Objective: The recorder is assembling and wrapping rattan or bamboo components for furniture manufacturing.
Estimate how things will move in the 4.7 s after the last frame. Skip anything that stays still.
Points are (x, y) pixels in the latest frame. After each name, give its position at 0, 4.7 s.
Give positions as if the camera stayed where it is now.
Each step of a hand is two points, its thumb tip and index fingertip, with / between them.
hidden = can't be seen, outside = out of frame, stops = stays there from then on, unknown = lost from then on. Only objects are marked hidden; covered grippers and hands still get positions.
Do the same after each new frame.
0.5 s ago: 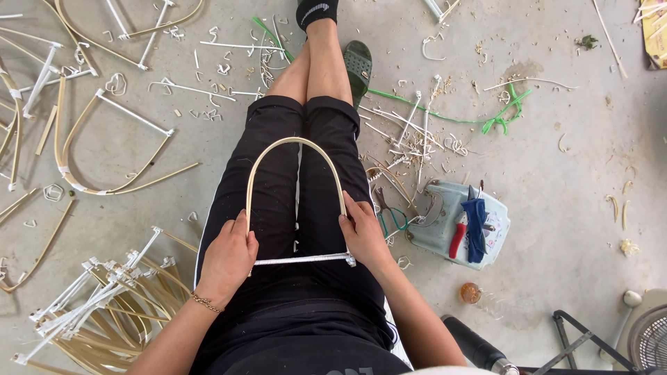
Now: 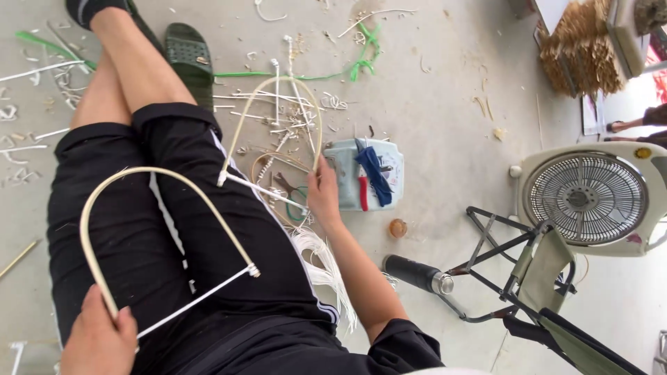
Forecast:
U-shaped rattan frame with white crossbar: (162, 245) (220, 229)
blue cloth: (374, 175) (218, 176)
left hand: (131, 311)/(98, 290) (190, 252)/(195, 227)
right hand: (311, 176)/(313, 160) (204, 197)/(224, 169)

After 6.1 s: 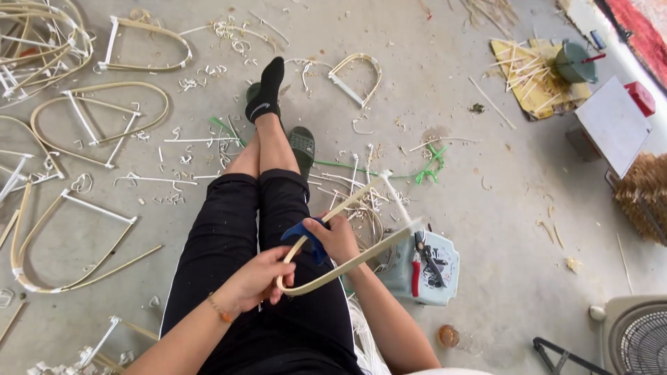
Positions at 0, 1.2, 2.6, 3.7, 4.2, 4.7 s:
U-shaped rattan frame with white crossbar: (356, 219) (356, 219) (356, 219) (375, 207) (376, 226) (275, 233)
U-shaped rattan frame with white crossbar: (344, 237) (335, 256) (285, 299) (246, 257) stops
blue cloth: (306, 237) (293, 248) (361, 272) (430, 263) stops
left hand: (291, 264)/(298, 255) (275, 268)/(286, 258) (229, 287)/(237, 273) (307, 224)/(297, 182) (328, 252)/(316, 209) (213, 280)/(228, 274)
right hand: (305, 222)/(313, 228) (306, 236)/(302, 239) (361, 256)/(366, 246) (374, 224)/(368, 225) (366, 240)/(358, 243) (322, 271)/(321, 270)

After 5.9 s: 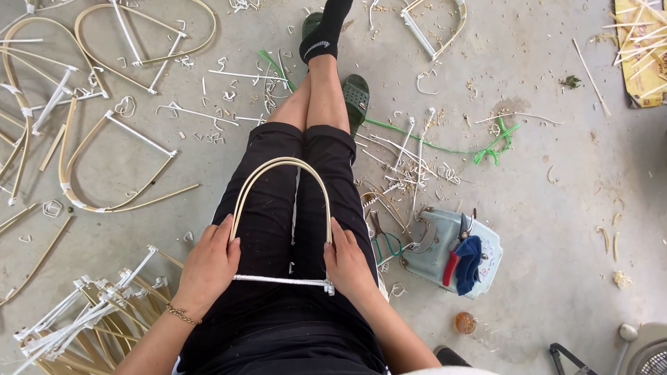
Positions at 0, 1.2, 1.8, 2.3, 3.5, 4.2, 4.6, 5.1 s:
U-shaped rattan frame with white crossbar: (283, 224) (370, 214) (290, 227) (291, 229) (299, 231) (291, 230) stops
left hand: (237, 242)/(229, 217) (312, 274)/(303, 220) (245, 238)/(238, 217) (247, 230)/(243, 208) (253, 215)/(251, 192) (248, 232)/(244, 214) stops
right hand: (328, 245)/(334, 219) (335, 259)/(331, 241) (333, 238)/(339, 220) (331, 243)/(341, 222) (340, 233)/(346, 206) (333, 250)/(340, 227) stops

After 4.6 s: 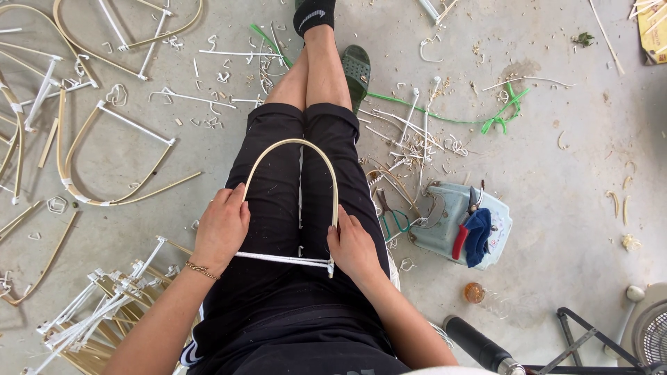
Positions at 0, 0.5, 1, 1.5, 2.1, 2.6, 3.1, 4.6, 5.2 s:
right hand: (332, 228)/(340, 203) (333, 225)/(340, 200) (335, 218)/(342, 196) (337, 217)/(343, 195) (338, 216)/(343, 194) (332, 213)/(344, 188) (345, 188)/(341, 189) (336, 207)/(344, 188) (340, 208)/(343, 187)

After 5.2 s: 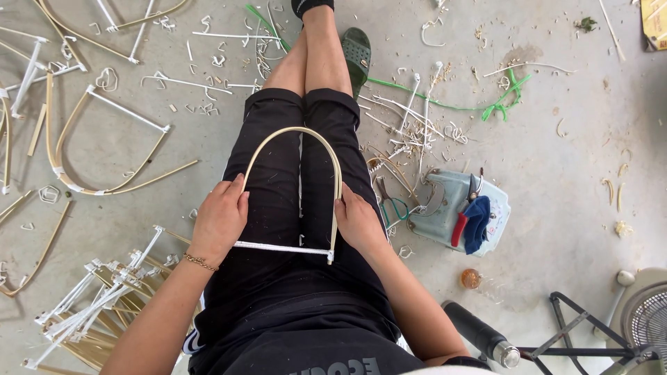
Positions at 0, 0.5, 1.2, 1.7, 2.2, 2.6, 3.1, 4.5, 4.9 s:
U-shaped rattan frame with white crossbar: (292, 192) (292, 190) (294, 182) (333, 140) (303, 163) (307, 162) (313, 162) (258, 152) (283, 167)
U-shaped rattan frame with white crossbar: (292, 193) (291, 191) (293, 183) (334, 135) (304, 159) (307, 158) (313, 157) (259, 147) (284, 162)
white binding strip: hidden hidden hidden hidden hidden hidden hidden (385, 240) (373, 233)
left hand: (248, 195)/(242, 176) (246, 194)/(243, 175) (242, 187)/(240, 169) (276, 147)/(279, 131) (255, 165)/(254, 152) (276, 165)/(268, 138) (288, 157)/(291, 136) (216, 155)/(216, 145) (238, 168)/(236, 156)
right hand: (338, 201)/(340, 180) (338, 201)/(343, 177) (341, 196)/(333, 188) (376, 169)/(373, 155) (348, 180)/(353, 168) (342, 182)/(347, 163) (331, 168)/(341, 164) (387, 234)/(388, 233) (379, 222)/(379, 225)

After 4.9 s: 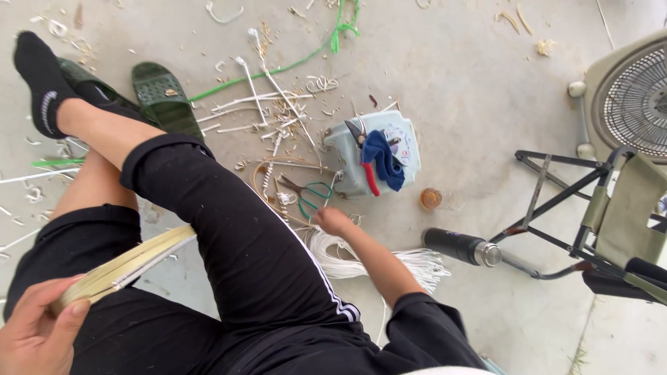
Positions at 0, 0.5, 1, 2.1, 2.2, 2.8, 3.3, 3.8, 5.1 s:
U-shaped rattan frame with white crossbar: (127, 267) (112, 268) (112, 268) (112, 268) (112, 268) (112, 268) (112, 268) (85, 280) (100, 283)
U-shaped rattan frame with white crossbar: (124, 261) (108, 263) (108, 263) (108, 263) (108, 263) (108, 263) (108, 263) (87, 270) (105, 272)
green-handled scissors: (307, 196) (307, 196) (307, 196) (321, 237) (323, 238) (321, 234) (324, 240) (324, 240) hidden
white binding strip: (316, 227) (196, 170) (165, 135) (153, 209) (154, 210) (158, 193) outside (252, 92) (136, 220)
left hand: (80, 301)/(69, 291) (96, 194)/(94, 191) (249, 172)/(263, 147) (274, 218)/(273, 219) (276, 221)/(274, 220) (284, 215)/(286, 210) outside (112, 264)/(108, 225) (139, 261)/(134, 240)
right hand: (314, 213)/(317, 215) (307, 163)/(306, 157) (303, 196)/(302, 206) (315, 262)/(300, 229) (317, 264)/(303, 229) (319, 224)/(319, 199) (347, 144)/(344, 142) (420, 99)/(412, 97) (164, 266)/(162, 276)

